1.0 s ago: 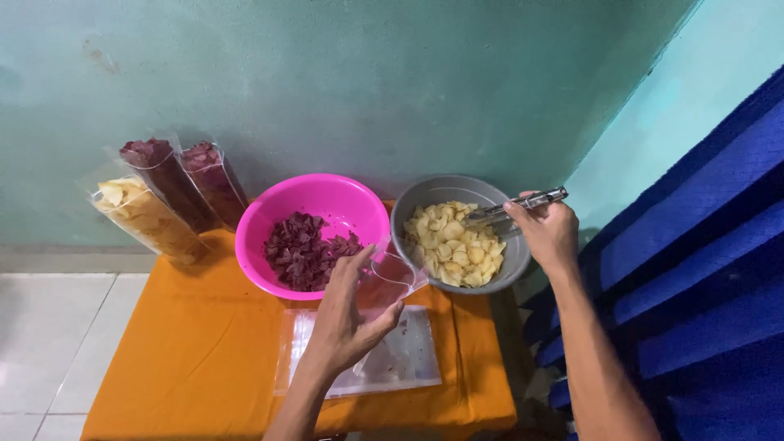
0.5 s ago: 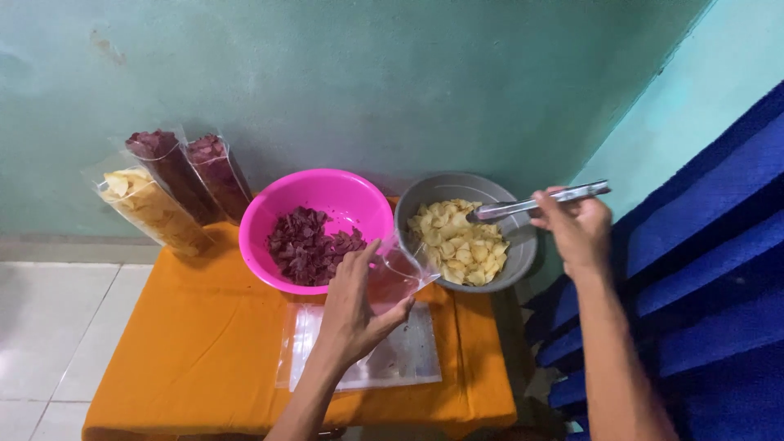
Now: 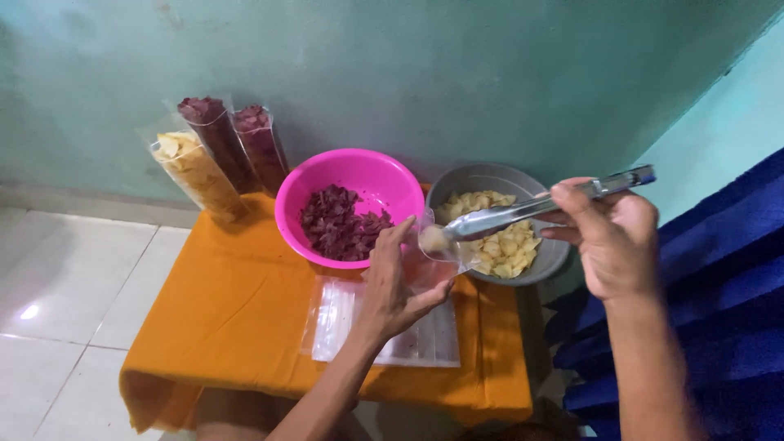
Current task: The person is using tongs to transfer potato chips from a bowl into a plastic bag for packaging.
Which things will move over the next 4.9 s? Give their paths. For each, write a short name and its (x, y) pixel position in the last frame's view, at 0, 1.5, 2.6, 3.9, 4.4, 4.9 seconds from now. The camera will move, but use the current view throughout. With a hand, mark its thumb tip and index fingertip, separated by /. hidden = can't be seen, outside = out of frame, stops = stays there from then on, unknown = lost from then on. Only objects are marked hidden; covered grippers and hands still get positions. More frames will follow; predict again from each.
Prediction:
metal tongs: (545, 205) (552, 197) (505, 214) (449, 241) (527, 205) (529, 196)
clear plastic bag: (426, 260) (415, 252) (416, 253) (408, 270) (412, 265) (418, 255)
left hand: (448, 284)/(414, 219) (421, 271)/(389, 219) (424, 271)/(392, 220) (432, 298)/(394, 228) (430, 288)/(394, 230) (431, 278)/(390, 224)
right hand: (564, 195)/(566, 185) (546, 192)/(561, 192) (483, 217)/(509, 210) (423, 259)/(434, 230) (500, 217)/(517, 187) (527, 190)/(543, 190)

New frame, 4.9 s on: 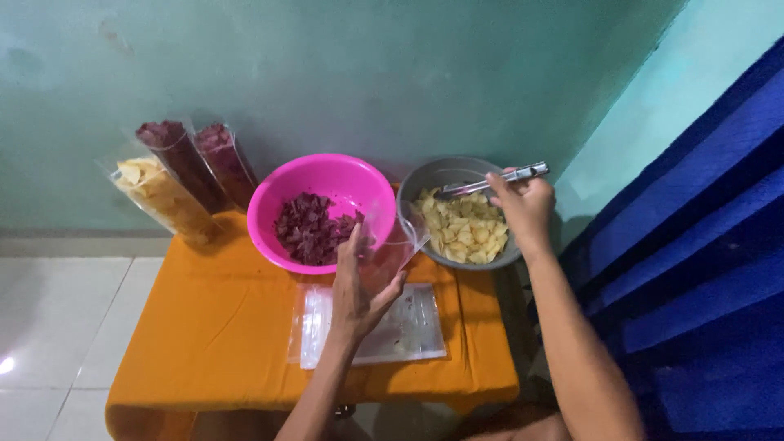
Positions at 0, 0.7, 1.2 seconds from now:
metal tongs: (492, 183) (528, 172) (487, 184)
yellow potato chip: hidden (441, 188) (400, 231)
right hand: (489, 176)/(505, 175) (537, 157)/(548, 161) (489, 168)/(505, 168)

